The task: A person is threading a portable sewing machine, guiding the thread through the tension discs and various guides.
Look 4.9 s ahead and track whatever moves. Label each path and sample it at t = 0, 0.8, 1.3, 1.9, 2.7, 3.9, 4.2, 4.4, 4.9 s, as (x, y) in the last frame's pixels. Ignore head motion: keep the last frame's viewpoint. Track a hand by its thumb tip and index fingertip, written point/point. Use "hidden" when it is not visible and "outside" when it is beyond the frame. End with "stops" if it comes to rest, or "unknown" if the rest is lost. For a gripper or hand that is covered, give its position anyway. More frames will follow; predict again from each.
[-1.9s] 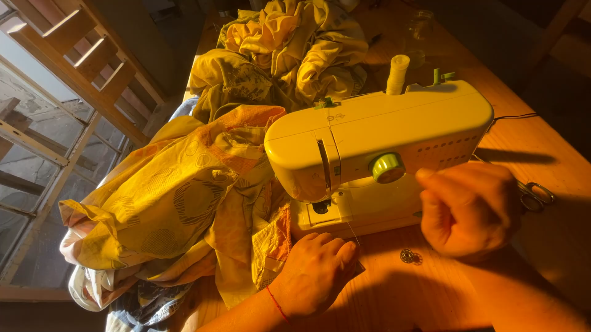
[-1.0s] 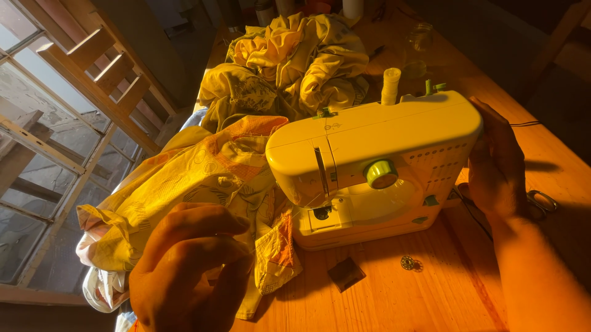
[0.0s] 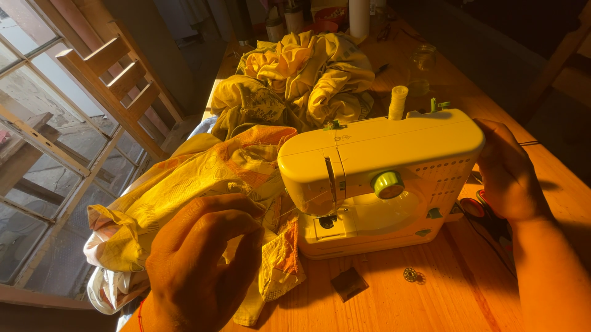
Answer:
left hand: (258, 227)/(255, 230) (252, 206)/(253, 206) (247, 196)/(247, 199) (261, 195)/(255, 189) (361, 252)/(365, 238) (344, 160)/(367, 149) (236, 88)/(248, 85) (189, 104)/(198, 98) (160, 155)/(170, 151)
right hand: (483, 141)/(463, 124) (486, 137)/(455, 122) (371, 168)/(370, 160) (349, 175)/(346, 176) (386, 311)/(398, 315) unknown

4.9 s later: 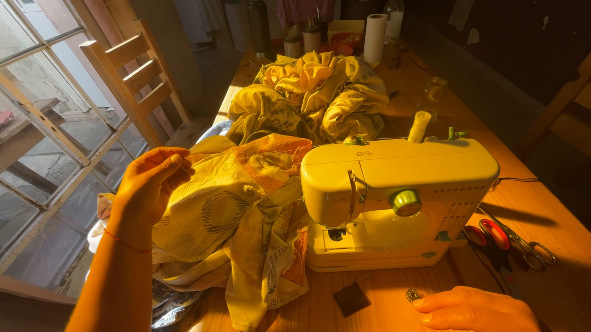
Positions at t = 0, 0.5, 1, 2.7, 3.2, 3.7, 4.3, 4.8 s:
small yellow thread spool: (418, 127) (418, 127) (437, 100) (466, 162) (470, 153) (486, 150) stops
large white thread cone: hidden hidden hidden (459, 191) (459, 191) (511, 153) (565, 135) (434, 84)
left hand: (178, 157)/(188, 153) (179, 206)/(184, 195) (188, 199)/(191, 200) unknown
right hand: outside/(429, 324) (473, 162)/(470, 145) (435, 95)/(431, 94) (466, 165)/(466, 153) (478, 159)/(470, 150) (534, 152)/(529, 131) outside outside

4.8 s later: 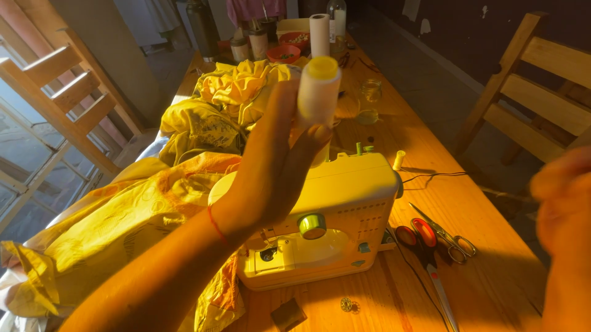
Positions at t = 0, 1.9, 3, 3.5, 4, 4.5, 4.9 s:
large white thread cone: (317, 106) (495, 204) (442, 239) (445, 246) (394, 133) (335, 2) (376, 83)
left hand: (319, 130)/(313, 117) (370, 300)/(396, 247) unknown
right hand: (545, 180)/(538, 188) (461, 211)/(491, 169) (438, 248)/(458, 215) (424, 254)/(441, 217) unknown

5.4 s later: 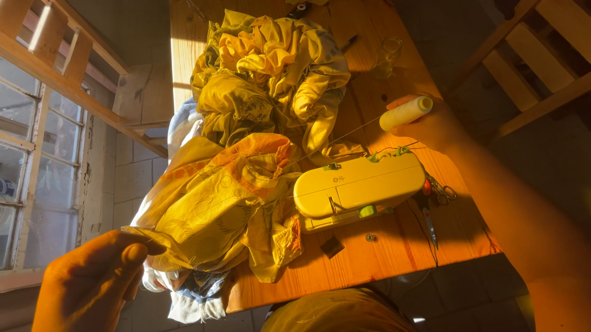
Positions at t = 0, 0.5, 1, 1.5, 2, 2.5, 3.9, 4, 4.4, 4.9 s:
large white thread cone: (405, 113) (370, 137) (373, 144) (374, 137) stops
left hand: (143, 243)/(164, 252) (260, 189)/(276, 198) (311, 170)/(328, 174) (336, 141)/(343, 147) (282, 140)/(294, 144) (297, 137)/(293, 149) (329, 123)/(329, 139) (332, 121)/(333, 137) (328, 137)/(327, 147) (328, 133)/(326, 146)
right hand: (392, 130)/(390, 111) (370, 151)/(361, 136) (371, 155)/(365, 142) (392, 136)/(388, 113) (370, 106)/(369, 111) (356, 120)/(341, 92) (338, 126)/(335, 127) (337, 130)/(334, 132) (344, 145)/(325, 113) (337, 145)/(331, 139)

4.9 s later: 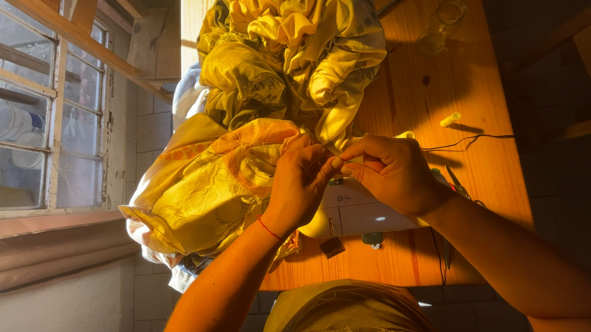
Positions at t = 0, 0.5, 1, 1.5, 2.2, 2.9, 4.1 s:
left hand: (338, 154)/(334, 167) (328, 177)/(328, 172) (330, 185)/(329, 176) (341, 192)/(339, 171) (340, 182)/(342, 194) (320, 178)/(317, 185) (335, 193)/(336, 196)
right hand: (349, 166)/(342, 158) (358, 176)/(360, 178) (357, 178)/(359, 182) (359, 180)/(357, 186) (357, 186)/(354, 185) (357, 176)/(357, 178) (351, 182)/(342, 176)

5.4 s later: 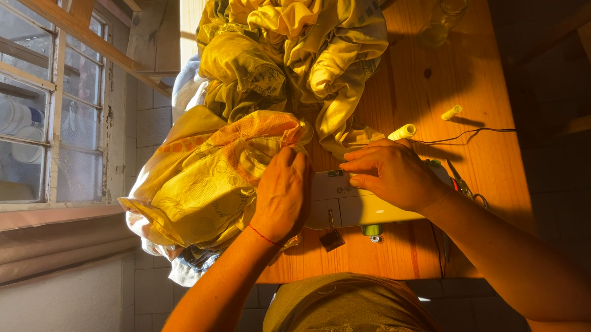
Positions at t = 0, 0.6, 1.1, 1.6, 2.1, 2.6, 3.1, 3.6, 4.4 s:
left hand: (299, 171)/(303, 166) (294, 141)/(296, 148) (341, 96)/(336, 94) (368, 74)/(369, 72) (323, 152)/(334, 155) (336, 169)/(340, 173) (383, 150)/(369, 153) (519, 155)/(509, 158) (485, 156)/(492, 163)
right hand: (353, 178)/(343, 164) (352, 180)/(343, 169) (356, 154)/(336, 159) (388, 140)/(384, 145) (487, 100)/(474, 101) (547, 110)/(533, 109) (565, 137)/(553, 135) (499, 164)/(506, 153) (561, 195)/(583, 161)

